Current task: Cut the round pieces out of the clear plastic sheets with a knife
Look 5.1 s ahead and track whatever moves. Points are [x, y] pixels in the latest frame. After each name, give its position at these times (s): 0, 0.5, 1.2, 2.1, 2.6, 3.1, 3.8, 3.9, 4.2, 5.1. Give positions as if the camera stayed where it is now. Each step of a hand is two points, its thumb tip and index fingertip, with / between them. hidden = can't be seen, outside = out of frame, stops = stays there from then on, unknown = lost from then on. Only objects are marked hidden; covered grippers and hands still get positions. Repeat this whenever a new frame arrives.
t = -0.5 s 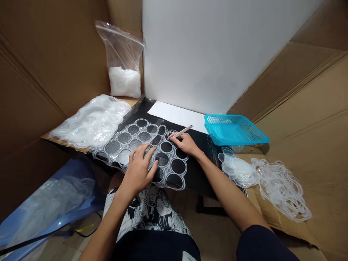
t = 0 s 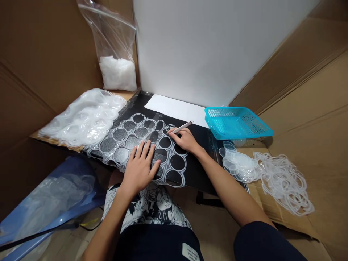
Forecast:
slim white craft knife: [181, 128] [183, 127] [183, 126] [208, 102] [179, 136] [179, 136] [186, 128] [191, 124] [206, 119] [197, 139]
bunch of clear plastic rings: [170, 130] [170, 131] [169, 130] [200, 114] [168, 138] [167, 139] [179, 127] [184, 125] [195, 125] [187, 134]
left hand: [159, 160]/[155, 145] [159, 160]/[156, 145] [159, 161]/[157, 145] [159, 161]/[157, 145] [161, 161]/[165, 152] [162, 162]/[165, 153] [163, 163]/[166, 152] [163, 163]/[166, 152] [162, 162]/[165, 152] [180, 168]/[182, 156]
right hand: [170, 133]/[167, 135] [170, 133]/[168, 135] [170, 133]/[168, 135] [199, 107]/[196, 108] [166, 144]/[163, 145] [167, 145]/[164, 147] [183, 124]/[181, 126] [188, 121]/[186, 123] [196, 123]/[192, 124] [187, 139]/[183, 139]

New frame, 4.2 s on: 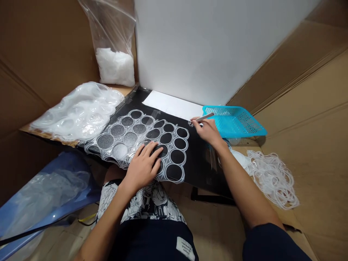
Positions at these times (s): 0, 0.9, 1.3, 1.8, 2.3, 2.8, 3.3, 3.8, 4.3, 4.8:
slim white craft knife: [203, 117] [194, 137] [198, 131] [188, 128] [224, 108] [197, 135] [196, 137] [194, 133] [197, 137] [196, 142]
bunch of clear plastic rings: [192, 123] [184, 131] [184, 132] [182, 129] [209, 113] [185, 135] [184, 137] [185, 130] [184, 137] [183, 136]
left hand: [159, 158]/[163, 149] [177, 165]/[179, 153] [177, 164]/[179, 152] [177, 164]/[179, 153] [177, 163]/[178, 152] [179, 159]/[178, 146] stops
right hand: [193, 121]/[189, 122] [184, 136]/[180, 137] [185, 136]/[181, 137] [187, 125]/[183, 126] [214, 110]/[211, 110] [183, 142]/[179, 143] [184, 142]/[180, 144] [189, 134]/[184, 132] [184, 143]/[180, 143] [183, 143]/[179, 142]

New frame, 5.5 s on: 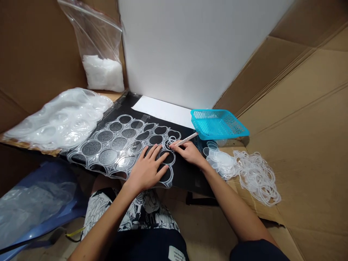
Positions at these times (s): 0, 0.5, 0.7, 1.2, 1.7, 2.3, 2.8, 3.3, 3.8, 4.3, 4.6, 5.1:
slim white craft knife: [185, 140] [183, 147] [190, 133] [189, 140] [190, 138] [196, 108] [171, 69] [173, 74] [183, 133] [188, 153] stops
bunch of clear plastic rings: [171, 141] [170, 139] [173, 134] [173, 141] [173, 142] [186, 116] [155, 135] [156, 137] [141, 124] [144, 121] [140, 120] [134, 127]
single clear plastic ring: hidden hidden hidden hidden hidden [183, 129] [183, 129] [183, 129] [183, 129] [182, 131] [165, 127] hidden
left hand: [168, 166]/[168, 153] [167, 167]/[169, 155] [167, 168]/[169, 154] [171, 164]/[170, 154] [171, 163]/[171, 153] [170, 163]/[170, 153] [159, 138]/[155, 124] [156, 134]/[155, 137] [142, 122]/[138, 127] [143, 113]/[145, 121] [143, 114]/[143, 123] [141, 118]/[140, 129]
right hand: [172, 146]/[169, 147] [170, 143]/[166, 144] [174, 132]/[171, 135] [171, 146]/[169, 147] [172, 149]/[169, 150] [186, 113]/[183, 115] [158, 124]/[155, 128] [157, 126]/[154, 129] [186, 135]/[181, 137] [183, 134]/[183, 135] [170, 121]/[170, 127] [136, 122]/[136, 130]

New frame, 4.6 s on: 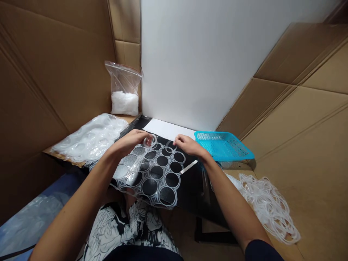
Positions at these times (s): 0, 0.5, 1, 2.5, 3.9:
bunch of clear plastic rings: [151, 141] [146, 147] [144, 142] [141, 138] [143, 138]
left hand: [153, 136]/[153, 143] [152, 140]/[150, 148] [149, 137]/[147, 144] [142, 129]/[141, 139] [145, 132]/[143, 142]
right hand: [175, 141]/[175, 146] [148, 143]/[147, 149] [147, 148]/[149, 150] [143, 142]/[145, 142] [144, 144]/[145, 131]

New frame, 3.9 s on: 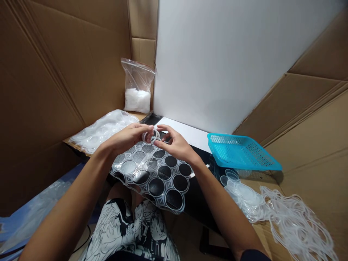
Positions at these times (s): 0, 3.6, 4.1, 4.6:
clear plastic sheet with circles: [150, 170] [150, 170] [150, 170] [156, 163]
bunch of clear plastic rings: [153, 136] [143, 86] hidden hidden
right hand: [154, 142]/[155, 128] [141, 90]/[144, 90] unknown

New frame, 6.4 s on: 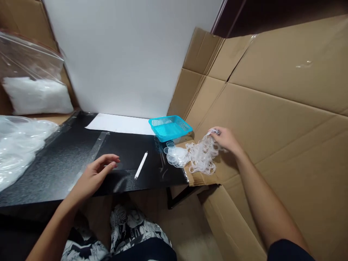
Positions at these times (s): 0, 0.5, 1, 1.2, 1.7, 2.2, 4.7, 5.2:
clear plastic sheet with circles: [208, 149] [199, 155] [197, 156] [198, 159] [195, 152] stops
clear plastic sheet with circles: [19, 145] [19, 145] [19, 145] [19, 145] [19, 145] outside [69, 148] [72, 122]
left hand: [117, 164]/[118, 160] [119, 170]/[120, 169] [119, 170]/[120, 170] [119, 170]/[120, 170] [79, 159]/[82, 153] outside unknown
right hand: [212, 133]/[209, 132] [203, 149]/[199, 145] [193, 149]/[194, 143] [190, 147]/[190, 143] [168, 154]/[164, 149] [131, 177]/[130, 165] [117, 165]/[125, 139] [103, 117]/[107, 105]

